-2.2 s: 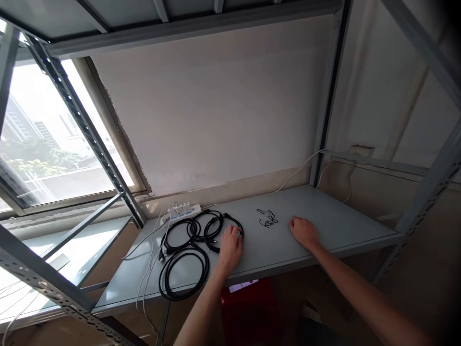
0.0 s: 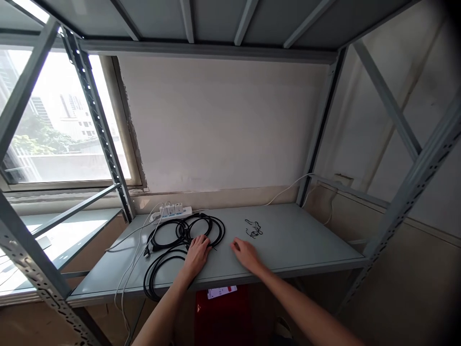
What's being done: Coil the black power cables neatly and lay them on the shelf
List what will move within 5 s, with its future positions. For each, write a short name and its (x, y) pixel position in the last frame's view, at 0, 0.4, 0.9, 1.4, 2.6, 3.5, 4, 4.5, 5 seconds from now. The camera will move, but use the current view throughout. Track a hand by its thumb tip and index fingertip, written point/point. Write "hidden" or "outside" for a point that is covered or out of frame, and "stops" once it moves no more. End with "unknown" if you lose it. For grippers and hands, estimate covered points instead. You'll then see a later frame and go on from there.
right hand: (231, 244)/(233, 250) (215, 246)/(214, 249) (229, 239)/(229, 247) (226, 237)/(227, 249) (234, 245)/(227, 242) (228, 238)/(225, 243) (224, 240)/(226, 244) (224, 245)/(226, 246) (226, 245)/(228, 246)

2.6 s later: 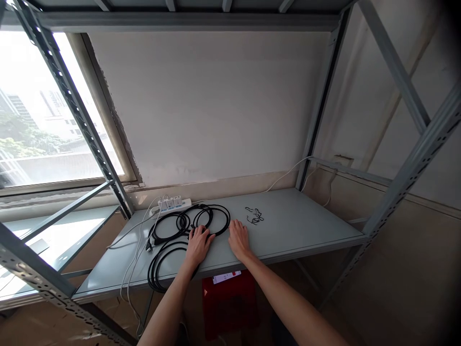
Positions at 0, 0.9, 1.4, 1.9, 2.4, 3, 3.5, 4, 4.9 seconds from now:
right hand: (236, 233)/(229, 231) (229, 226)/(227, 231) (226, 229)/(227, 232) (226, 234)/(228, 235) (228, 233)/(230, 234) (233, 186)/(217, 193) unknown

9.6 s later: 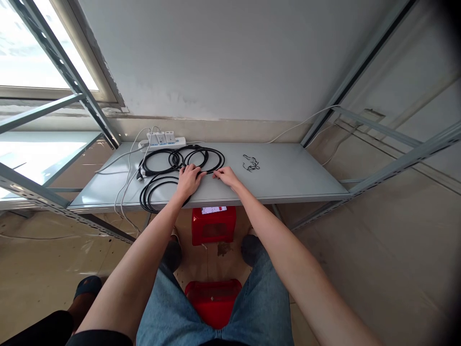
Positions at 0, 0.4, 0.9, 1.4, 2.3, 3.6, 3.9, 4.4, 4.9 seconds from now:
small coiled black power cable: (205, 161) (206, 162) (204, 159) (205, 161) (206, 161) (205, 160) (205, 159) (209, 157) (228, 151)
black twist tie: (214, 174) (214, 174) (214, 172) (221, 173) (221, 171) (255, 165) (252, 167) hidden hidden
left hand: (205, 173)/(202, 175) (205, 173)/(202, 175) (204, 172)/(201, 175) (205, 173)/(202, 175) (205, 173)/(202, 176) (204, 173)/(202, 176) (205, 172)/(202, 176) (212, 165)/(208, 170) (237, 156)/(233, 160)
right hand: (214, 171)/(213, 177) (214, 171)/(213, 178) (212, 170)/(213, 176) (220, 173)/(221, 175) (221, 173)/(220, 175) (256, 164)/(254, 168) (272, 166)/(268, 166) (271, 171)/(266, 170) (270, 171)/(266, 171)

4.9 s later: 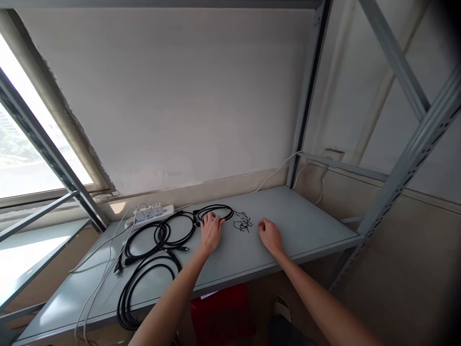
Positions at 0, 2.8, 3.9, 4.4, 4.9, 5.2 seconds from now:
left hand: (223, 220)/(221, 224) (142, 231)/(154, 222) (189, 250)/(195, 239) (189, 249)/(195, 240) stops
right hand: (264, 227)/(259, 227) (224, 227)/(220, 220) (215, 240)/(213, 237) stops

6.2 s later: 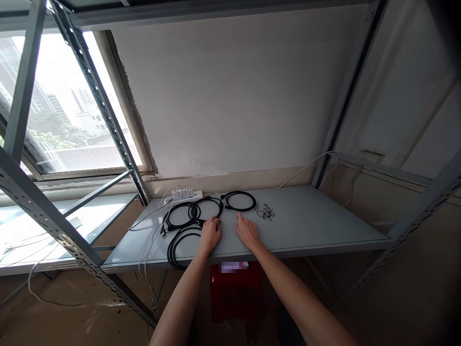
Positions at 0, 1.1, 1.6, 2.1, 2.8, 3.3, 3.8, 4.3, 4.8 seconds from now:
small coiled black power cable: (239, 201) (239, 200) (233, 191) (224, 190) (222, 198) (224, 219) (221, 221) (219, 220) (231, 219)
right hand: (241, 223)/(238, 216) (248, 211)/(241, 205) (242, 199)/(236, 195) (237, 183)/(236, 185) (234, 201)/(230, 200) (234, 229)/(231, 224) (236, 224)/(237, 211) (233, 216)/(231, 219) (251, 214)/(246, 217)

